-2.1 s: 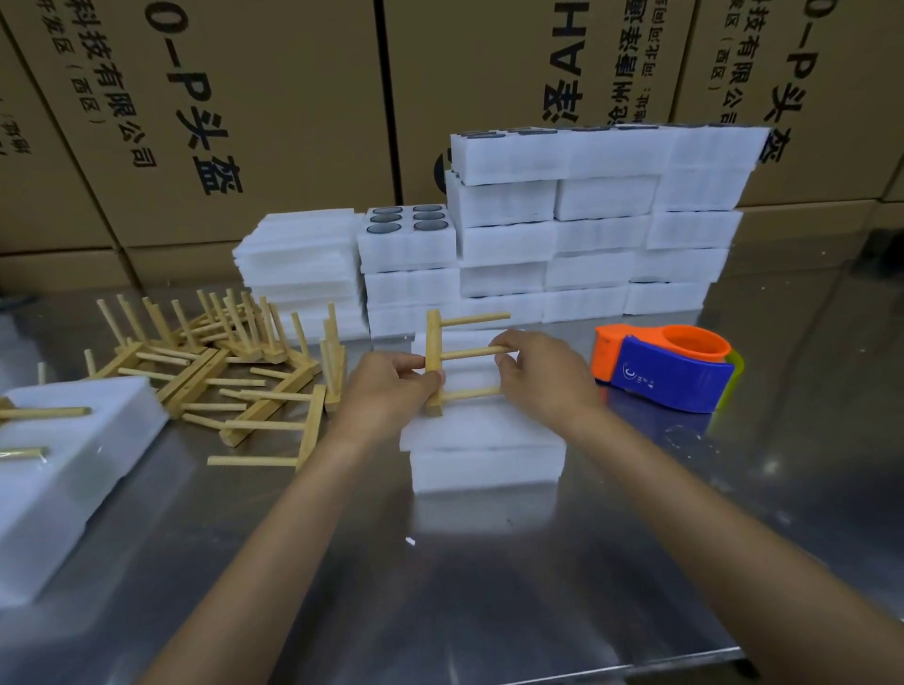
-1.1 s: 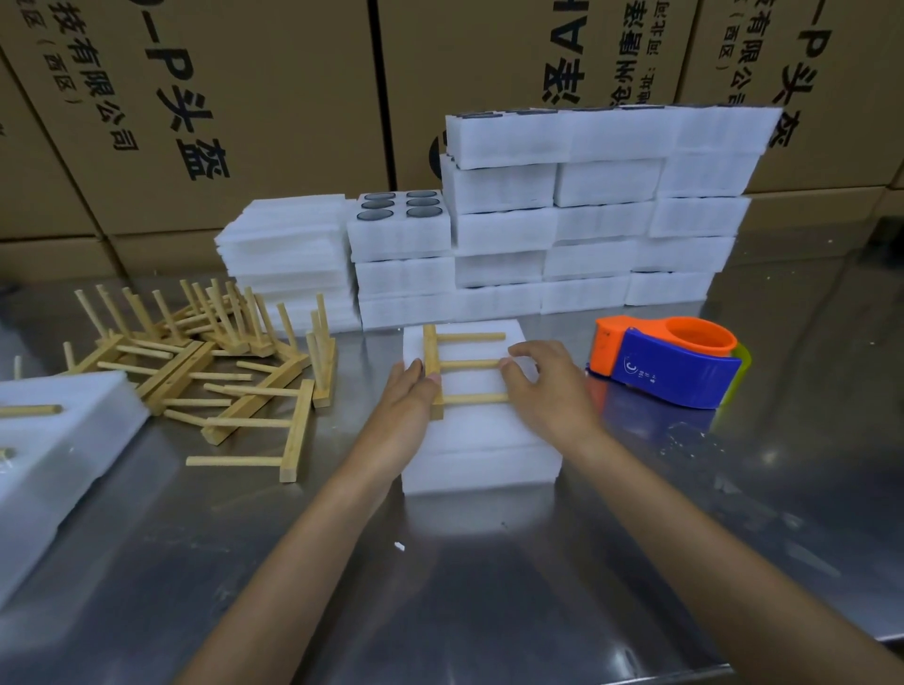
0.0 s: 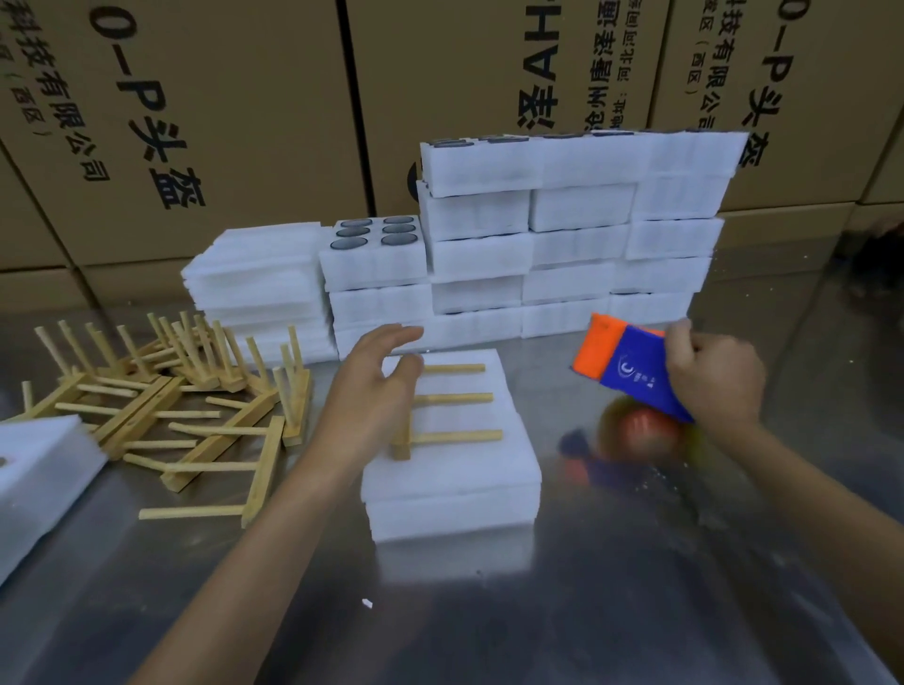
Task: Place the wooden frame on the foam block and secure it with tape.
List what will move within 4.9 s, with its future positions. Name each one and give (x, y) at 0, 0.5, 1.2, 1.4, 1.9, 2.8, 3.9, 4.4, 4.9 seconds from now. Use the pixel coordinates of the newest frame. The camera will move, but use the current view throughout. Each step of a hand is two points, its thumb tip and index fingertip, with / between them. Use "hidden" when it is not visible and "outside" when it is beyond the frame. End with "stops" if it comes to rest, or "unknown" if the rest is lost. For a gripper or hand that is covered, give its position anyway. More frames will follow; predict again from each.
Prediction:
blue and orange tape dispenser: (638, 367) (574, 317) (545, 333) (550, 336) (536, 327) (585, 334) hidden hidden hidden
left hand: (414, 348)/(427, 320) (465, 278)/(503, 295) (437, 317)/(457, 329) (453, 307)/(469, 327) (426, 295)/(442, 292) (316, 280)/(324, 276) unknown
right hand: (684, 325)/(686, 377) (617, 258)/(616, 301) (574, 260)/(590, 322) (577, 261)/(603, 324) (556, 253)/(579, 301) (574, 245)/(584, 307) unknown

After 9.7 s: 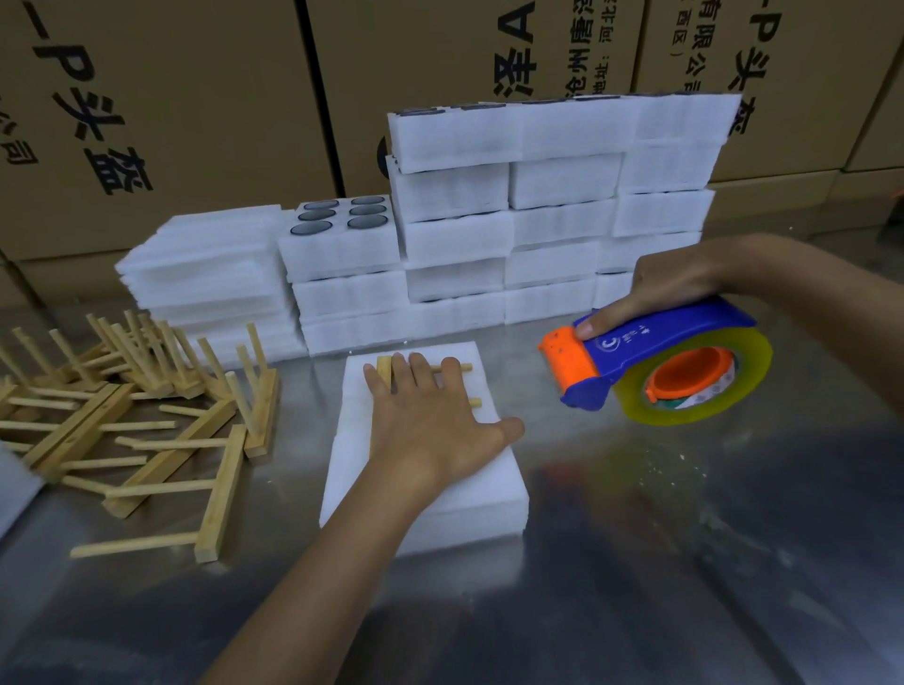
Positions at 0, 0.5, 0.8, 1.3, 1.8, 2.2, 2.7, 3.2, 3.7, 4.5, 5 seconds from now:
wooden frame with three pegs: (386, 370) (386, 370) (386, 370) (386, 370) (386, 370) (386, 370) (386, 370) (386, 370) (386, 370) (348, 382) (188, 369)
white foam block with cover sheet: (459, 487) (459, 487) (459, 487) (459, 487) (459, 487) (459, 487) (459, 487) (459, 487) (428, 462) (367, 425) (195, 435)
blue and orange tape dispenser: hidden (605, 382) (614, 381) (589, 389) (632, 384) (653, 331) (588, 375) (615, 380) stops
left hand: (513, 417)/(453, 362) (481, 382)/(457, 365) (513, 373)/(497, 370) (510, 393)/(491, 385) (506, 375)/(493, 380) (494, 387)/(494, 390) (495, 408)/(497, 380) (329, 344)/(320, 331) (354, 400)/(377, 414) (265, 386)/(285, 357) (56, 370)/(101, 410)

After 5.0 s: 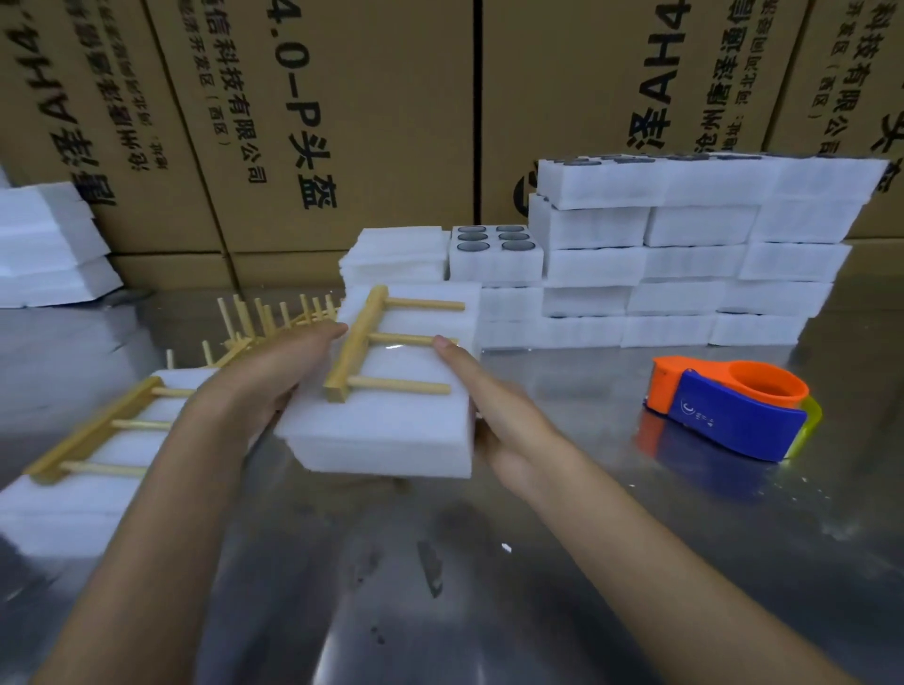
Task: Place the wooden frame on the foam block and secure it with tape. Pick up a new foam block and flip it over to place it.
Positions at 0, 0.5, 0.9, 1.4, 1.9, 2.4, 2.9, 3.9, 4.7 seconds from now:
wooden frame with three pegs: (384, 340) (159, 335) (183, 352) (185, 338) stops
white foam block with cover sheet: (388, 388) (171, 395) (178, 410) (171, 390) stops
white foam block with six cups: (494, 251) (494, 251) (494, 251) (494, 251) (507, 252) (503, 244) (500, 214) (555, 403) (558, 457)
thin white foam sheet: (397, 243) (397, 243) (397, 243) (397, 243) (397, 243) (397, 243) (397, 243) (397, 243) (435, 227)
left hand: (351, 320)/(360, 353) (165, 296)/(124, 311) (170, 304)/(127, 301) (391, 319)/(379, 291) (494, 279)/(494, 243) (493, 272)/(505, 238) (478, 251)/(500, 209) (565, 428)/(557, 400) (413, 232)/(425, 207)
right hand: (431, 344)/(421, 363) (191, 334)/(220, 428) (206, 351)/(241, 404) (419, 326)/(406, 337) (548, 294)/(543, 295) (552, 293)/(545, 296) (555, 268)/(549, 281) (585, 394)/(582, 397) (613, 385)/(598, 394)

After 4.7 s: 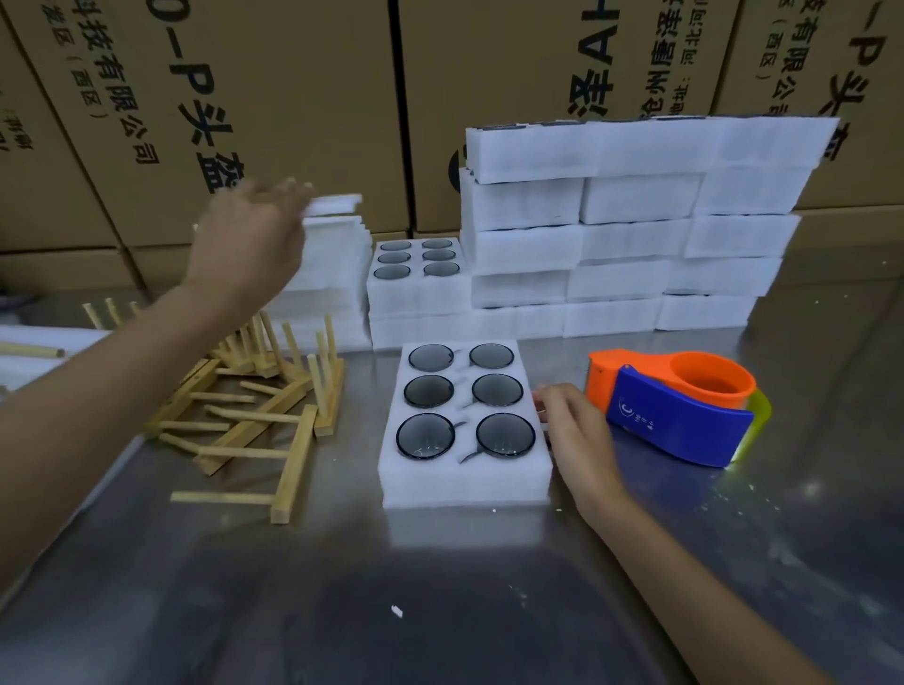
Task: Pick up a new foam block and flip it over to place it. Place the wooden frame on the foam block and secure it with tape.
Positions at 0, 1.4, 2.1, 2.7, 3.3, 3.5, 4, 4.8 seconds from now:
blue and orange tape dispenser: (675, 405) (675, 405) (675, 405) (675, 405) (675, 405) (675, 405) (633, 396) (619, 362)
thin white foam sheet: (318, 208) (458, 423) stops
wooden frame with three pegs: (329, 386) (318, 368) (346, 278) (451, 384) (401, 373) stops
left hand: (286, 214)/(302, 182) (328, 381)/(297, 354) (292, 185)/(303, 147) (482, 342)/(503, 337) (407, 350)/(419, 361) (408, 378)/(430, 363) (405, 370)/(420, 376) (525, 320)/(559, 325)
right hand: (540, 390)/(524, 400) (525, 406)/(522, 379) (527, 407)/(522, 380) (523, 406)/(522, 378) (523, 397)/(517, 374) (528, 405)/(512, 377) (665, 353)/(679, 361) (679, 294)/(708, 372)

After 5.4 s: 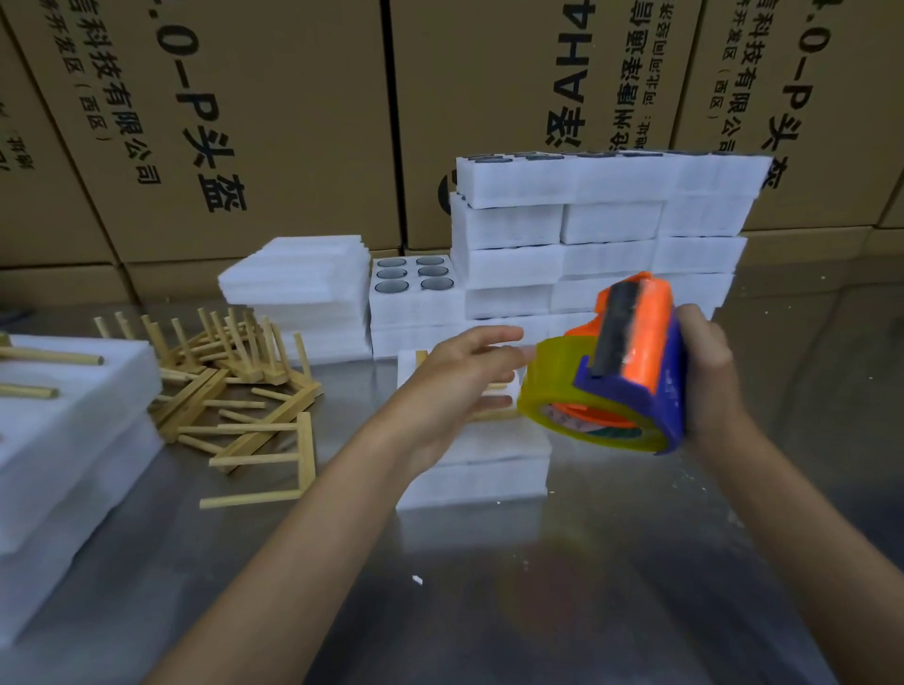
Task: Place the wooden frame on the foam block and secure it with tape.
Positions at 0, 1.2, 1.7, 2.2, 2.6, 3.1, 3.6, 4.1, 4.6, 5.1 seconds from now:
blue and orange tape dispenser: (619, 370) (621, 344) (627, 348) (632, 352) (641, 354) (613, 365) (620, 351) (608, 356) (635, 355) (642, 380)
left hand: (535, 346)/(533, 340) (577, 327)/(547, 301) unknown
right hand: (659, 305)/(664, 352) (668, 293)/(659, 330) unknown

